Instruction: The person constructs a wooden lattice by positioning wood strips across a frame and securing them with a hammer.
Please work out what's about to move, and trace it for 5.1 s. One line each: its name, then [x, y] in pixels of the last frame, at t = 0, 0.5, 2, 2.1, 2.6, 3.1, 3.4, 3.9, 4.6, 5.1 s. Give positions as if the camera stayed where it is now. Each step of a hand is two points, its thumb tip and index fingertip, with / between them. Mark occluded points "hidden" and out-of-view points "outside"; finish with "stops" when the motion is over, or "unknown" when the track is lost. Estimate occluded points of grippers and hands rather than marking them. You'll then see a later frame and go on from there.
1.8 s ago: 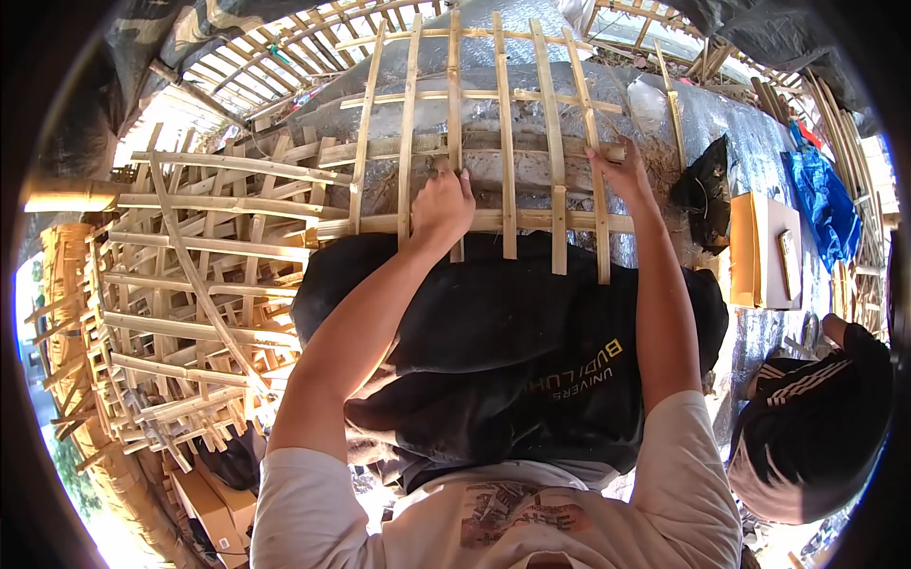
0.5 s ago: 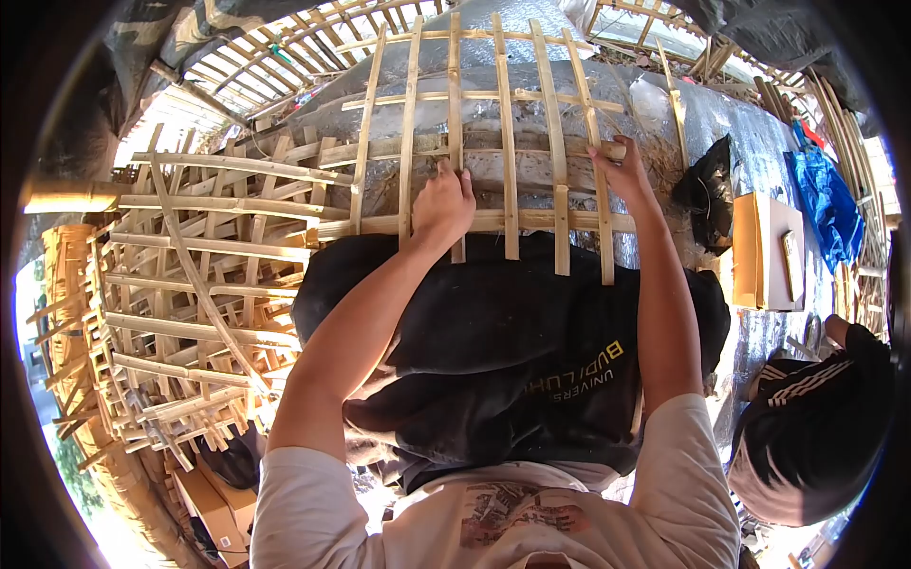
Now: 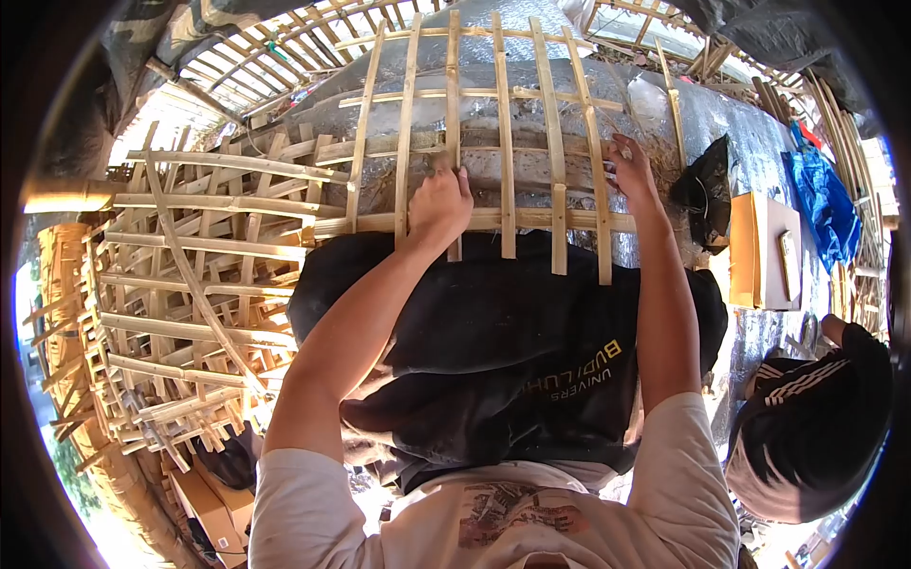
left hand: [461, 172]/[445, 174] [461, 171]/[446, 174] [458, 168]/[443, 166] [457, 167]/[442, 166] [455, 164]/[442, 166] [453, 161]/[442, 164] [454, 160]/[443, 164] [456, 161]/[444, 164] [456, 163]/[444, 162] [457, 164]/[441, 154]
right hand: [608, 143]/[610, 138] [610, 149]/[612, 143] [596, 149]/[603, 156] [594, 149]/[601, 155] [593, 148]/[600, 154] [594, 145]/[601, 154] [595, 146]/[602, 157] [595, 146]/[603, 151] [595, 147]/[604, 153] [610, 143]/[610, 155]

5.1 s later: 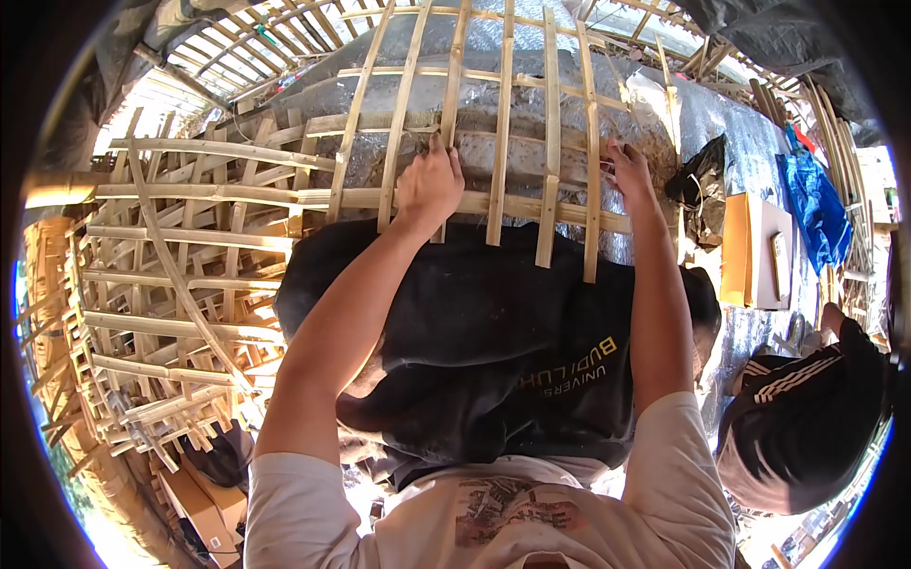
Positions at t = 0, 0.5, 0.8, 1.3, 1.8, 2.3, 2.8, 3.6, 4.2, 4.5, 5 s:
right hand: [608, 137]/[607, 149] [598, 140]/[615, 119] [584, 162]/[596, 131] [573, 175]/[591, 138] [570, 170]/[592, 139] [571, 169]/[588, 137] stops

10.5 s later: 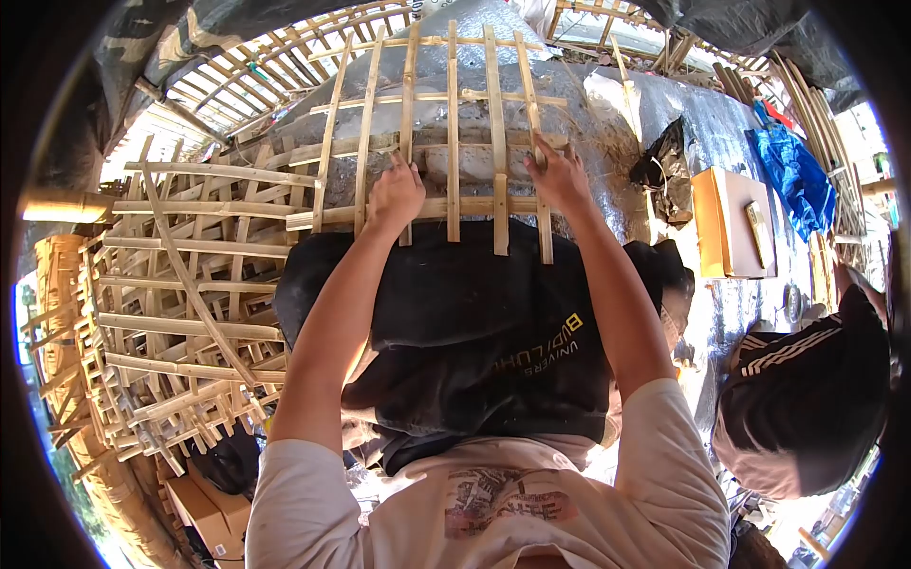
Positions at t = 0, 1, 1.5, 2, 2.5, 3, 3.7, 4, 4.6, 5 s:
left hand: [414, 167]/[393, 159] [418, 165]/[391, 146] [463, 150]/[446, 122] [515, 145]/[491, 113] stops

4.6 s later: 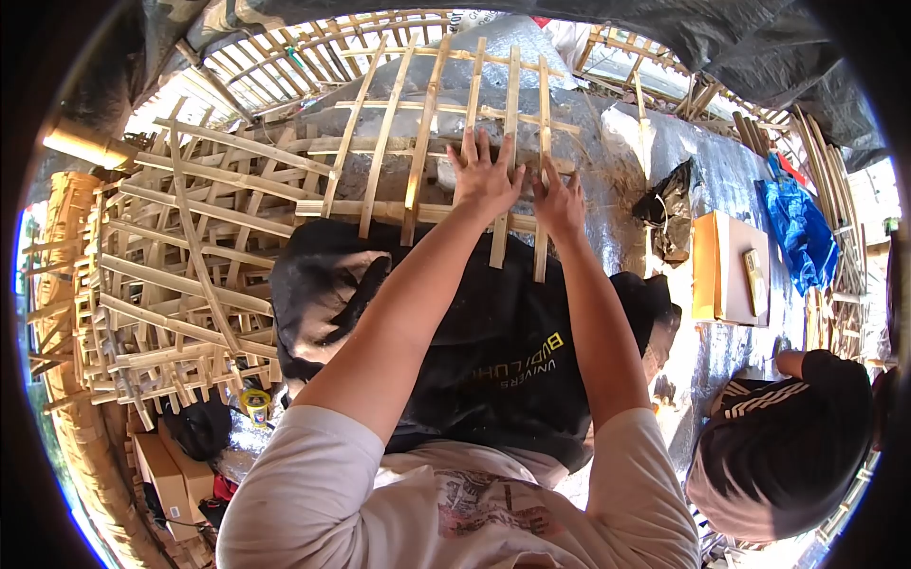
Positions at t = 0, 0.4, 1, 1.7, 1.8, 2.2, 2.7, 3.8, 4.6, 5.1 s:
right hand: [535, 180]/[548, 157] [534, 179]/[547, 156] [538, 170]/[558, 149] [702, 149]/[700, 144] [693, 151]/[697, 142] [615, 179]/[622, 169] [610, 182]/[619, 174] [652, 193]/[654, 175] [656, 402]/[666, 397] [668, 401]/[678, 396]

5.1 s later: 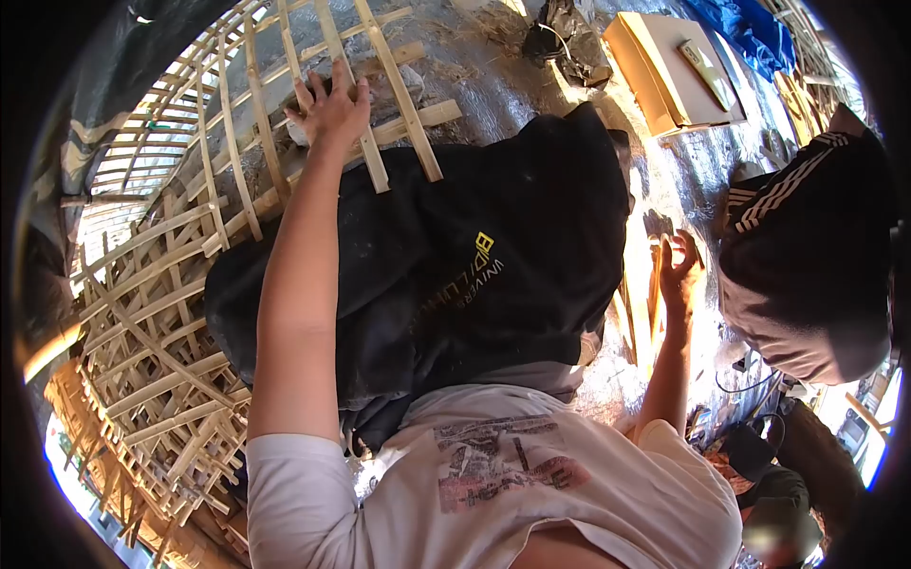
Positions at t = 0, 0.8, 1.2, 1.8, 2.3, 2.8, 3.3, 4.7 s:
wooden-handled hammer: [656, 282] [656, 286] [660, 270] [673, 250] [667, 198] [538, 92] [539, 125] [539, 125]
right hand: [667, 241]/[676, 231] [658, 275]/[669, 272] [662, 269]/[668, 270] [678, 246]/[684, 248] [665, 183]/[666, 186] [533, 99]/[517, 86] [477, 57]/[487, 57] [492, 31]/[491, 24]

